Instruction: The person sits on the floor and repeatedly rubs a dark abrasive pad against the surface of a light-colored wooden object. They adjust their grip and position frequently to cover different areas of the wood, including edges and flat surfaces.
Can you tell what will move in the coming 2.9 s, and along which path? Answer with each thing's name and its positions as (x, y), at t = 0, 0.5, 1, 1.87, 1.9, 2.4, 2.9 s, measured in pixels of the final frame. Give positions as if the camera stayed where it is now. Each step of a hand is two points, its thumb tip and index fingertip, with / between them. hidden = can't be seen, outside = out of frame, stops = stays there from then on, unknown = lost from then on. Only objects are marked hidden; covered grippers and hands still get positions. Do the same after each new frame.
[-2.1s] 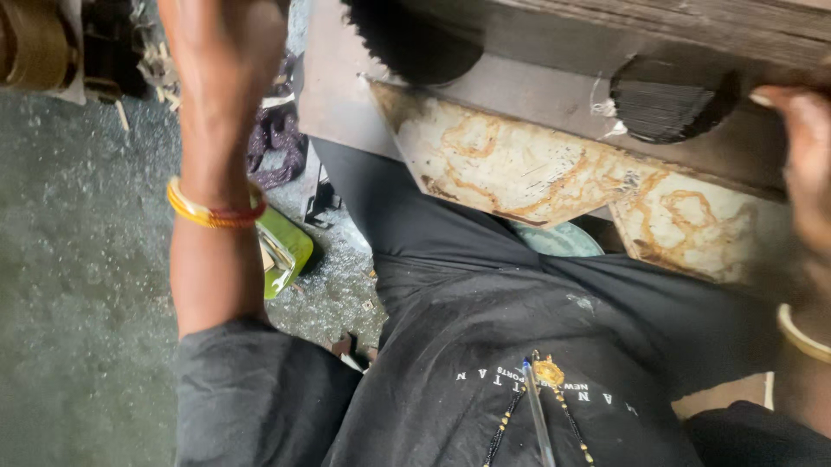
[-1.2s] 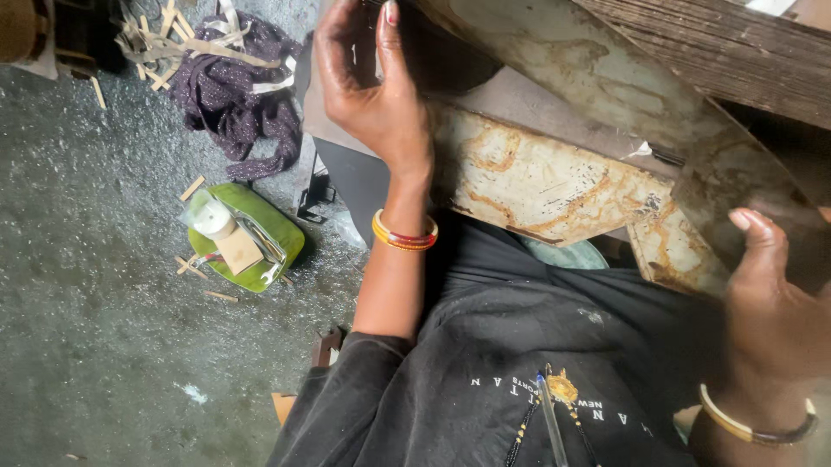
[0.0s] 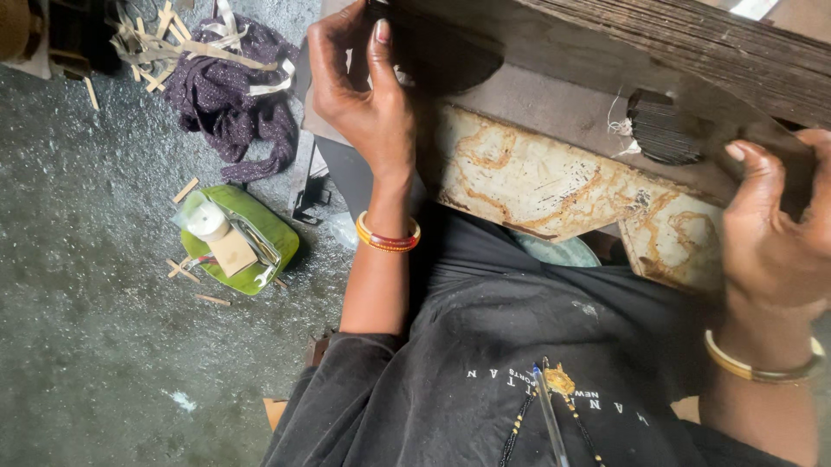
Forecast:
notched metal lamination sheet: (604, 54) (633, 80) hidden hidden hidden hidden hidden
left hand: (377, 29)/(363, 14) (394, 28)/outside outside (696, 120)/(754, 94) (698, 126)/(754, 100) (639, 72)/(661, 39) (624, 125)/(695, 49)
right hand: (758, 188)/(786, 169) (803, 188)/(825, 167) (825, 193)/outside outside outside (823, 204)/outside outside

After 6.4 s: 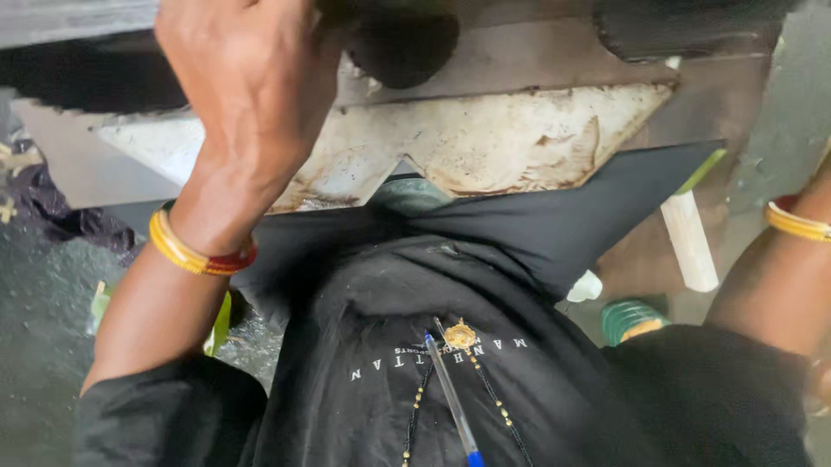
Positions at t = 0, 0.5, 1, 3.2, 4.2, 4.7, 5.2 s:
knife with black taped handle: hidden hidden hidden (506, 70) outside stops
left hand: (315, 32)/(311, 14) (279, 54)/(284, 19) (280, 41)/(278, 39) (283, 48)/(292, 39) (311, 50)/outside unknown

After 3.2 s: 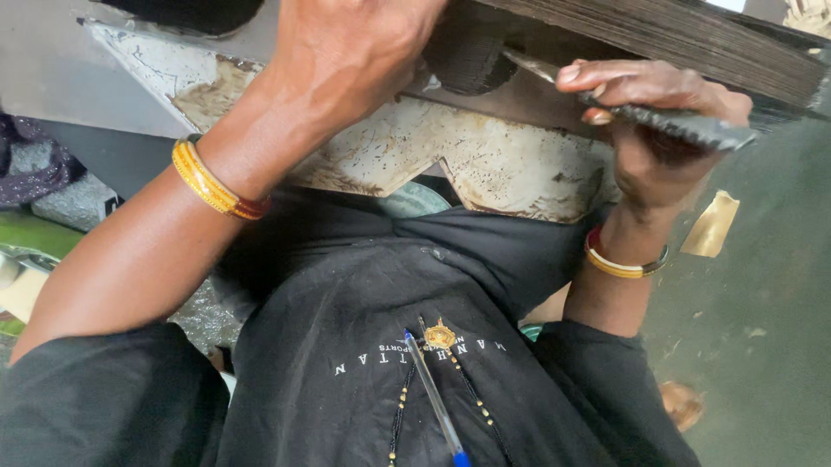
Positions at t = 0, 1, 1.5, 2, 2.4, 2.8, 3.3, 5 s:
notched metal lamination sheet: (435, 132) (435, 132) (435, 132) (444, 139) (443, 140) (445, 137) (409, 142) (392, 11)
knife with black taped handle: (643, 112) outside outside outside outside outside outside hidden
left hand: (402, 13)/(418, 9) (451, 28)/outside unknown
right hand: (615, 100)/(622, 94) (642, 114)/(625, 61) (579, 115)/(588, 62) (461, 189)/(495, 117) (457, 188)/(491, 115) (459, 184)/(490, 115) (454, 203)/(517, 150) (509, 83)/(532, 85)

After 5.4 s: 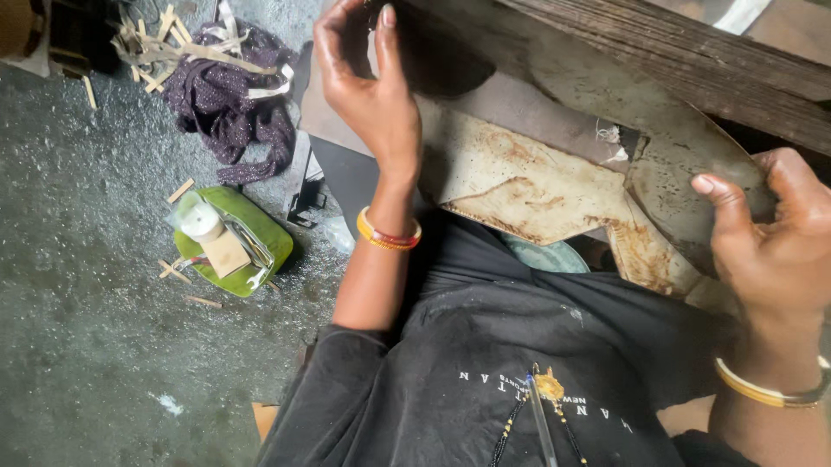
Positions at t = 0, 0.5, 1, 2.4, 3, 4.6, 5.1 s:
notched metal lamination sheet: (610, 91) (611, 83) (601, 70) (648, 100) hidden hidden hidden
left hand: (384, 22)/(364, 16) (388, 17)/(373, 11) (389, 14)/(369, 5) (434, 10)/outside outside (576, 87)/(586, 34) (619, 99)/(689, 17)
right hand: (705, 180)/(733, 186) (706, 184)/(742, 187) (728, 168)/(767, 188) (806, 186)/(830, 195) (828, 184)/outside (818, 216)/outside (826, 233)/outside

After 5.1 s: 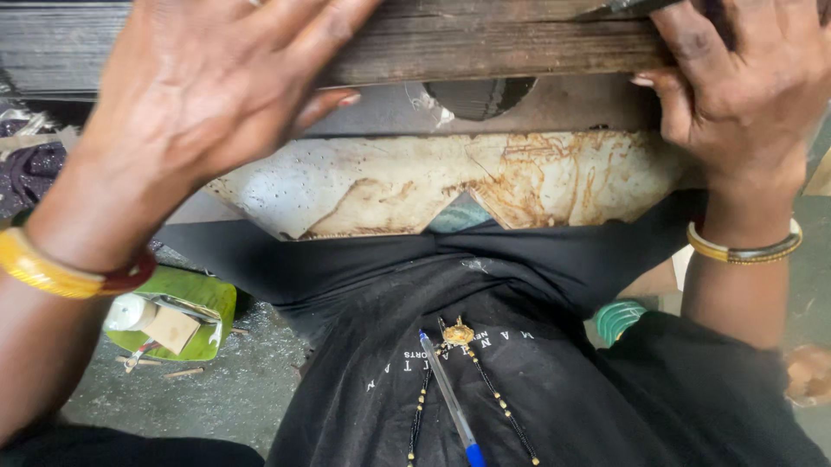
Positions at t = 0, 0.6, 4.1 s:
left hand: (344, 95)/outside (388, 119)/(409, 52) (415, 121)/(425, 109)
right hand: (660, 91)/(682, 29) (607, 79)/outside outside

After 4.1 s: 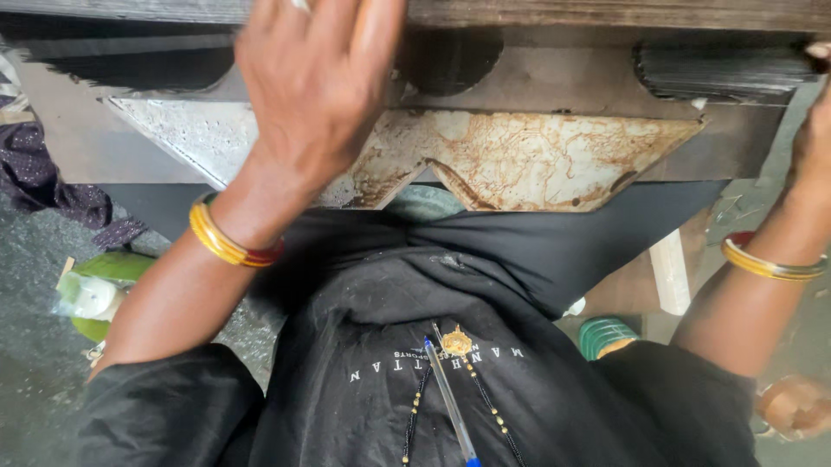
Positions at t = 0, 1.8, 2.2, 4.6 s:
notched metal lamination sheet: (428, 139) (428, 139) (422, 142) (344, 5)
right hand: outside/(806, 54) (583, 73)/outside (450, 191)/(480, 108) (515, 82)/(531, 66)

